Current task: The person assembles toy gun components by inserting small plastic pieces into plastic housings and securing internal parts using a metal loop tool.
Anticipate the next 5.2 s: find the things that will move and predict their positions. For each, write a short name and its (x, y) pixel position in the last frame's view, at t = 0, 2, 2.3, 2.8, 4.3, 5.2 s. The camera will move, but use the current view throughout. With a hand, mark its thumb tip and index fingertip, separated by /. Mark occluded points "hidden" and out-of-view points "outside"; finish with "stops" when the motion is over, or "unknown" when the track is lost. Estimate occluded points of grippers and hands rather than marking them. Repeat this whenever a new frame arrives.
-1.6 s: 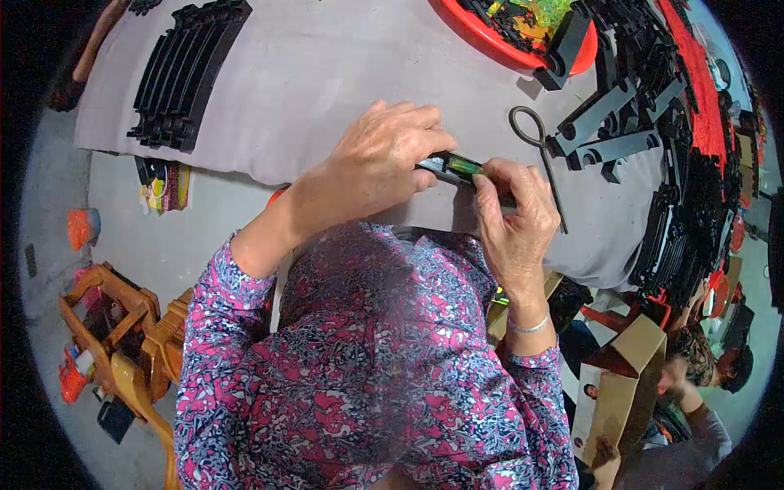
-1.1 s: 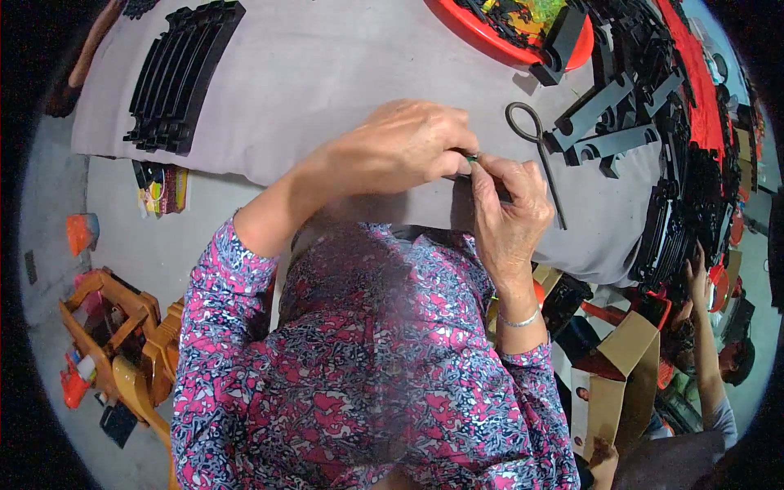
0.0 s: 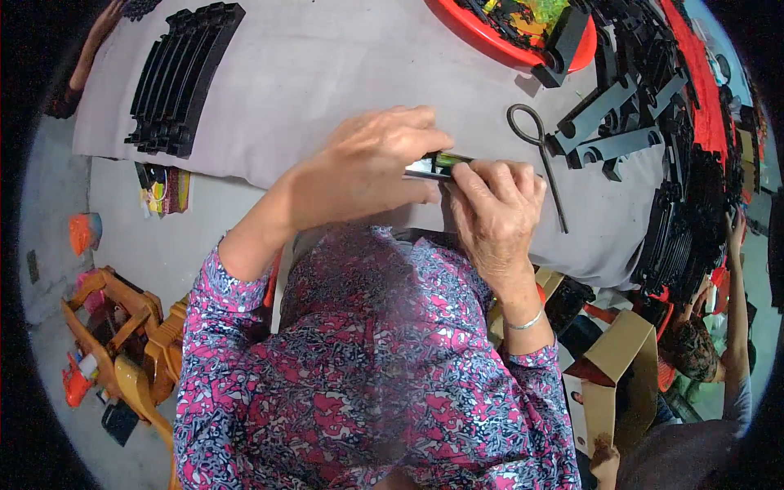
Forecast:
small black plastic insert: hidden hidden hidden (515, 48) (487, 166) (455, 169)
left hand: (425, 176)/(441, 143) (421, 182)/(446, 155) (424, 182)/(446, 155) (444, 151)/(453, 107) (423, 187)/(433, 150) (426, 191)/(434, 158)
right hand: (457, 192)/(457, 172) (491, 10)/(494, 2) (483, 19)/(487, 12) (518, 60)/(514, 65) (500, 179)/(500, 174) (480, 169)/(490, 165)

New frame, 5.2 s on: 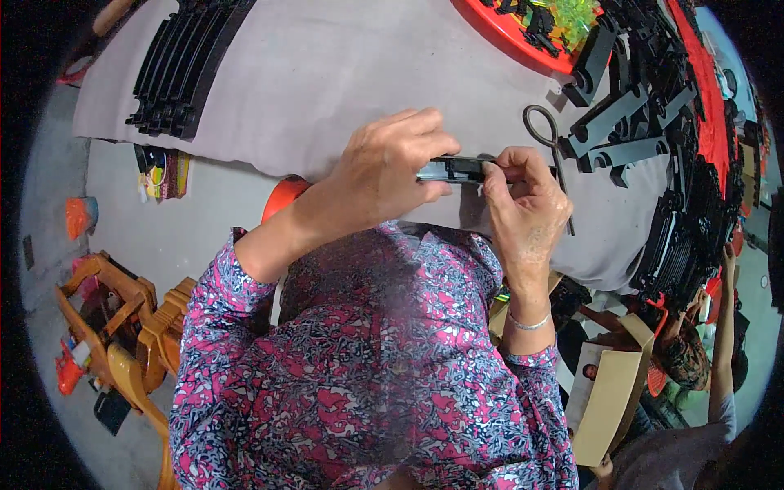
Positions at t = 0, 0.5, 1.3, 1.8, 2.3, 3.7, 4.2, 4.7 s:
long black plastic housing: (446, 170) (442, 172) (456, 169) (462, 169) (452, 169) (476, 167) (468, 166) (478, 166)
metal loop tool: (556, 153) (556, 153) (556, 153) (556, 153) (556, 153) (553, 159) (594, 180) (605, 150)
left hand: (437, 186)/(448, 153) (434, 188)/(447, 152) (426, 192)/(454, 170) (417, 187)/(452, 171) (420, 187)/(441, 173) (448, 179)/(465, 166) (447, 182)/(474, 169) (450, 188)/(476, 170)
right hand: (492, 166)/(502, 163) (497, 168)/(505, 165) (491, 166)/(500, 162) (493, 170)/(502, 166) (463, 191)/(464, 170) (556, 181)/(562, 175) (587, 199)/(581, 193) (651, 136)/(601, 151)

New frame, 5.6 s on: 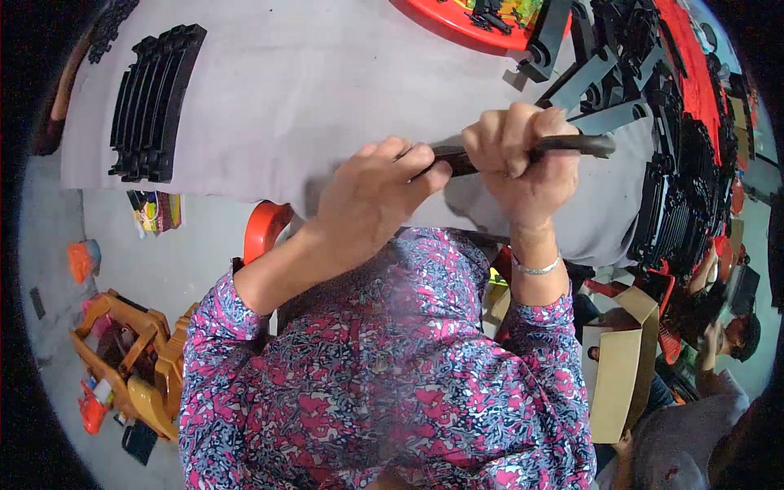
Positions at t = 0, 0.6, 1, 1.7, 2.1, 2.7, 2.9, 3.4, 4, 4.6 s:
long black plastic housing: (446, 159) (447, 161) (450, 163) (450, 164) (448, 164) (445, 163) (422, 162) (417, 162) (413, 163) (424, 156)
metal loop tool: (537, 147) (541, 154) (565, 145) (560, 145) (559, 144) (578, 134) (573, 136) (461, 213) (576, 133) (520, 84)
left hand: (420, 194)/(444, 169) (417, 193)/(442, 170) (419, 191)/(445, 170) (417, 191)/(444, 170) (423, 190)/(442, 171) (412, 184)/(438, 166) (402, 179)/(422, 166) (408, 152)/(426, 142) (425, 199)/(415, 124) (425, 228)/(436, 182)
right hand: (543, 140)/(509, 158) (578, 127)/(539, 157) (608, 121)/(566, 143) (594, 108)/(559, 148) (587, 111)/(556, 143) (609, 101)/(571, 137) (579, 85)/(559, 135) (440, 203)/(437, 201) (671, 118)/(616, 139) (571, 39)/(535, 78)

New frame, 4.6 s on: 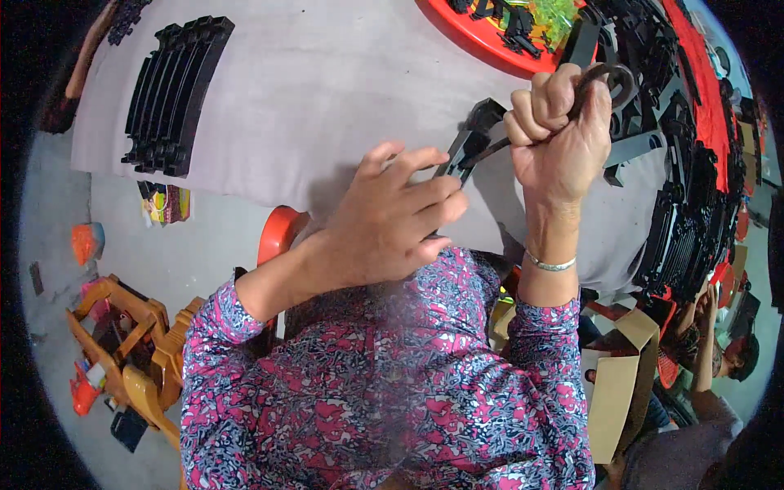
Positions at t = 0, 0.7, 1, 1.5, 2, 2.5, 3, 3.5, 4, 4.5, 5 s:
long black plastic housing: (448, 174) (446, 177) (447, 178) (448, 179) (452, 177) (451, 187) (450, 183) (444, 183) (424, 149) (335, 111) (220, 91)
metal loop tool: (551, 115) (546, 110) (544, 107) (566, 108) (589, 109) (521, 175) (515, 151) (515, 151) (515, 151) (515, 151) (510, 214)
left hand: (444, 245)/(459, 200) (429, 243)/(465, 205) (430, 238)/(461, 208) (431, 237)/(460, 214) (438, 237)/(470, 203) (444, 254)/(461, 177) (436, 252)/(428, 165) (440, 237)/(432, 162) (430, 204)/(408, 132) (343, 149)/(324, 112) (243, 119)/(217, 93)
right hand: (600, 73)/(564, 109) (585, 63)/(554, 103) (578, 59)/(555, 107) unknown

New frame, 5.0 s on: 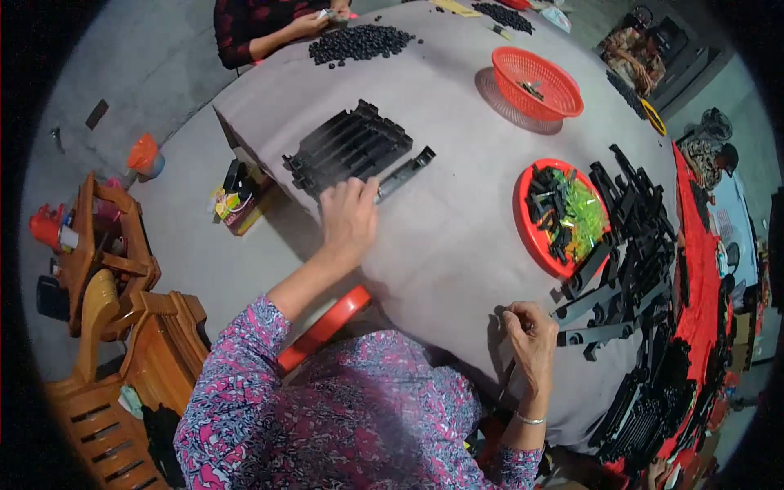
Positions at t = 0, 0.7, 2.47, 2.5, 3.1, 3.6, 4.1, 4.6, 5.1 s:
metal loop tool: (512, 363) (529, 339) stops
long black plastic housing: (595, 334) (610, 332) (484, 285) (485, 283) (490, 294) (489, 298) (486, 302) stops
small black plastic insert: hidden hidden hidden hidden hidden (566, 258) (531, 317) (546, 307) (548, 302)
left hand: (376, 213)/(377, 183) (358, 198)/(361, 161) (455, 274)/(478, 262) (456, 276)/(479, 263) (462, 288)/(486, 277) (462, 291)/(486, 282) (456, 292)/(482, 282) (452, 296)/(477, 287) (451, 300)/(472, 285)
right hand: (510, 314)/(514, 312) (570, 309)/(591, 304) (552, 323)/(556, 314) (556, 325)/(560, 318) (560, 259)/(564, 254) (569, 266)/(569, 263) (539, 324)/(537, 322) (554, 313)/(554, 312) (587, 268)/(590, 267)

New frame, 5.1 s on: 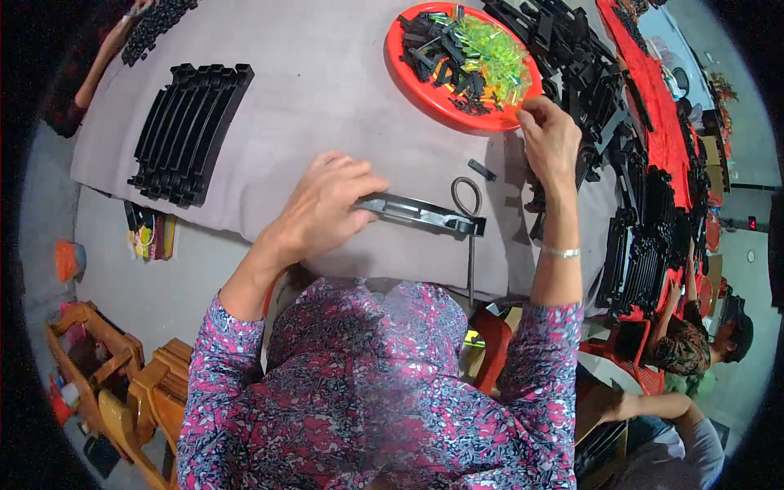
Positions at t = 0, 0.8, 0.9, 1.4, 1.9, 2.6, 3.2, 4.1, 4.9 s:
long black plastic housing: (399, 209) (416, 220) (416, 222) (366, 195) (386, 216) (395, 211) (387, 225) (397, 229) (390, 228)
translucent green plastic piece: hidden (487, 177) (482, 214) (478, 232) (475, 219) (471, 226) (401, 223) (402, 224) (393, 219)
left hand: (362, 215)/(378, 187) (384, 225)/(399, 202) (383, 227)/(398, 204) (341, 218)/(346, 184) (374, 223)/(387, 176) (370, 216)/(382, 195) (372, 237)/(382, 204) (394, 230)/(398, 214) (380, 226)/(391, 210)
right hand: (519, 111)/(523, 109) (500, 180)/(494, 176) (497, 214)/(491, 208) (488, 239)/(487, 230) (484, 228)/(481, 218) (485, 241)/(486, 228) (424, 232)/(422, 221) (414, 231)/(415, 222) (406, 246)/(400, 226)

